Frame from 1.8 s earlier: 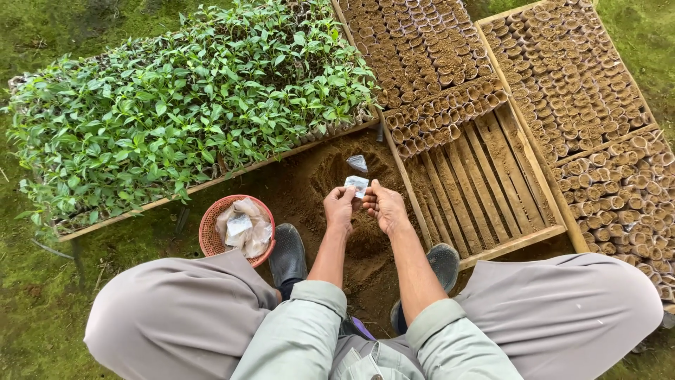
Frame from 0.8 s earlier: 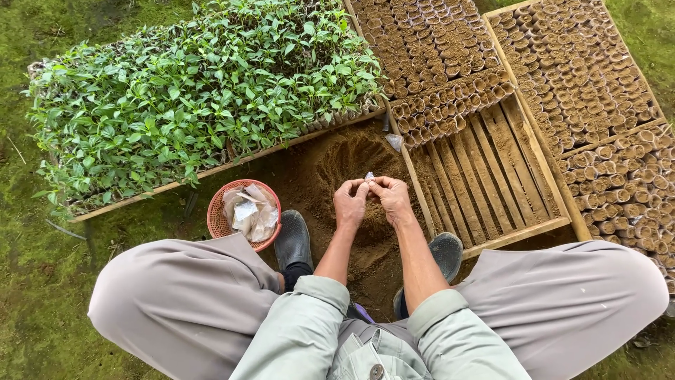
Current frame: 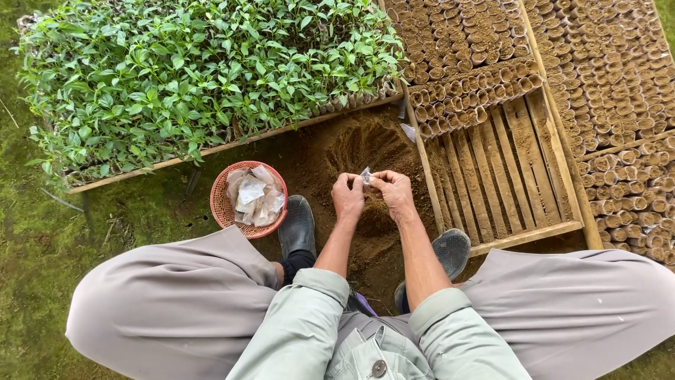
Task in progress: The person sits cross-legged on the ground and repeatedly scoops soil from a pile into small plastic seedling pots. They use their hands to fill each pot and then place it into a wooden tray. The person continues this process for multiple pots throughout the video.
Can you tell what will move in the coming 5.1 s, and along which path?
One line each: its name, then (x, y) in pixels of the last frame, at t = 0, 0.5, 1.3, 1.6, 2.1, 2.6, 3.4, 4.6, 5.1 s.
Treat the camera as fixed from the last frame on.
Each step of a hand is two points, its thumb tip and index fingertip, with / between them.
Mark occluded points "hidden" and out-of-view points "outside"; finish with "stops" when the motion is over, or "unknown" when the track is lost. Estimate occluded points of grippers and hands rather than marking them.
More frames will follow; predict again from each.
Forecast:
small clear plastic seedling bag: (365, 176) (362, 173) (364, 172) (367, 171) (362, 172) (361, 176) (347, 166) (362, 173) (365, 175)
left hand: (360, 179)/(361, 181) (358, 180)/(358, 180) (358, 183)/(357, 175) (363, 180)/(360, 176) (359, 177)/(355, 172) (356, 180)/(357, 178) (342, 169)/(342, 169) (362, 176)/(362, 176) (365, 177)/(367, 176)
right hand: (368, 179)/(371, 177) (363, 179)/(364, 175) (366, 173)/(366, 173) (371, 171)/(370, 172) (365, 176)/(366, 176) (363, 182)/(363, 181) (354, 175)/(356, 154) (373, 173)/(370, 166) (376, 174)/(369, 167)

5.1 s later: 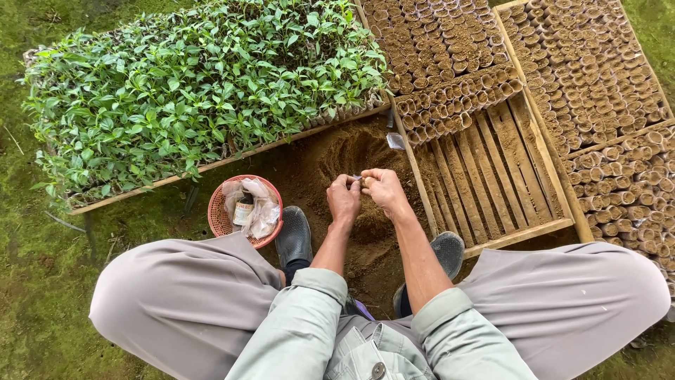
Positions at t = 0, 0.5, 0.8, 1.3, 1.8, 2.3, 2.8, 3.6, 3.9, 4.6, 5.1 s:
left hand: (358, 184)/(359, 183) (362, 183)/(363, 183) (347, 178)/(353, 184) (351, 177)/(355, 172) (348, 177)/(351, 170) (333, 178)/(338, 171) (338, 175)/(343, 168) (351, 174)/(356, 169) stops
right hand: (367, 180)/(361, 174) (366, 180)/(371, 179) (364, 180)/(366, 171) (364, 180)/(364, 174) (360, 177)/(368, 175) (371, 186)/(379, 180) (370, 208)/(372, 208) (372, 174)/(368, 168) (373, 176)/(368, 169) (374, 176)/(365, 168) (364, 182)/(361, 180)

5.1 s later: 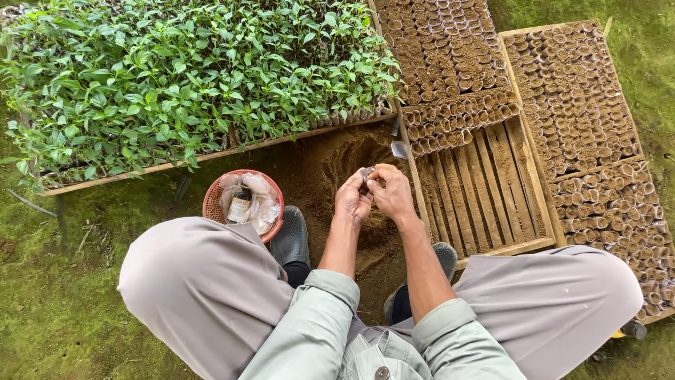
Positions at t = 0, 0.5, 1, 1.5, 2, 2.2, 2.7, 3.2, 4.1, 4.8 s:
left hand: (357, 175)/(360, 170) (353, 173)/(356, 167) (348, 172)/(353, 167) (346, 171)/(351, 166) (349, 172)/(355, 165) (350, 171)/(356, 166) (352, 171)/(358, 166) (356, 169)/(361, 166) (343, 170)/(352, 167) (348, 168)/(356, 166)
right hand: (370, 182)/(368, 180) (365, 184)/(364, 178) (373, 197)/(388, 182) (368, 210)/(365, 209) (376, 170)/(374, 164) (376, 170)/(371, 164) (377, 170)/(371, 164) (372, 171)/(374, 163) (359, 213)/(370, 204) (373, 169)/(373, 164)

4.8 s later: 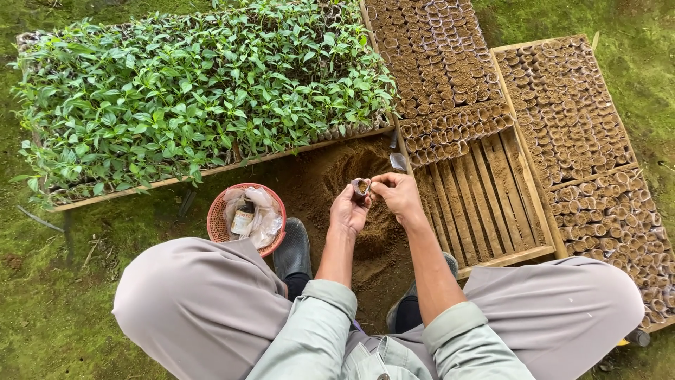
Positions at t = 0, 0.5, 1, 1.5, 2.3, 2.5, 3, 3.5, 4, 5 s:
right hand: (374, 184)/(373, 179) (372, 190)/(363, 180) (367, 191)/(366, 189) (365, 200)/(370, 195) (360, 227)/(362, 209) (363, 221)/(360, 217) (369, 180)/(367, 176) (368, 180)/(367, 172) (359, 184)/(365, 177) (368, 194)/(368, 188)

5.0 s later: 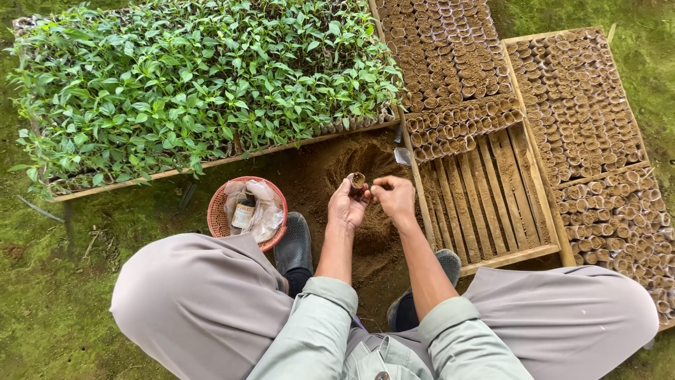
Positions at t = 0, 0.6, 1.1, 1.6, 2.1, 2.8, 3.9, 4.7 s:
small clear plastic seedling bag: (356, 185) (361, 184) (377, 185) (483, 165) (486, 151) (482, 138) stops
small clear plastic seedling bag: (402, 155) (402, 155) (402, 155) (402, 155) (402, 155) (402, 155) (375, 184) (376, 187)
left hand: (344, 179)/(351, 175) (351, 177)/(356, 170) (374, 177)/(378, 172) (484, 173)/(475, 162) (494, 163)/(480, 159) (429, 173)/(431, 180) (369, 184)/(361, 177) (368, 190)/(371, 179)
right hand: (370, 191)/(371, 184) (363, 179)/(369, 174) (378, 181)/(378, 176) (483, 164)/(483, 159) (478, 154)/(479, 149) (465, 155)/(463, 154) (385, 179)/(384, 180) (379, 184)/(378, 185)

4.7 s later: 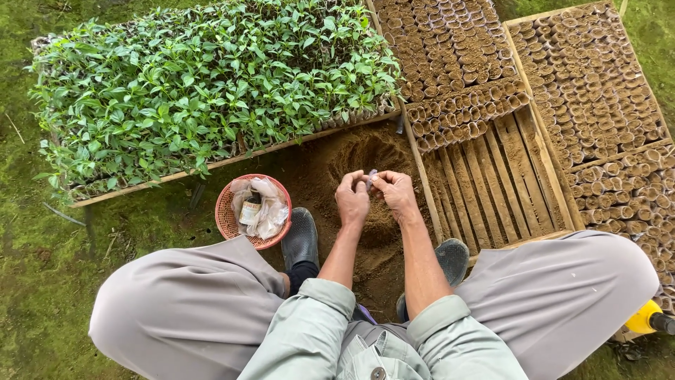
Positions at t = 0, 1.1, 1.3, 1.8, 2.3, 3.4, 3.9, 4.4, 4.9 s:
small clear plastic seedling bag: (368, 180) (361, 178) (363, 178) (359, 180) (355, 178) (365, 181) (368, 180) stops
left hand: (361, 184)/(364, 172) (358, 184)/(360, 183) (359, 184)/(359, 183) (355, 182)/(355, 182) (351, 183)/(351, 182) (363, 185)/(366, 185) (366, 185)/(369, 184) stops
right hand: (371, 178)/(371, 178) (365, 182)/(364, 182) (363, 185)/(362, 184) (382, 169)/(382, 167) (361, 192)/(370, 178) (368, 185)/(369, 186) (375, 176)/(372, 175) (374, 178)/(370, 175) (379, 183)/(377, 183)

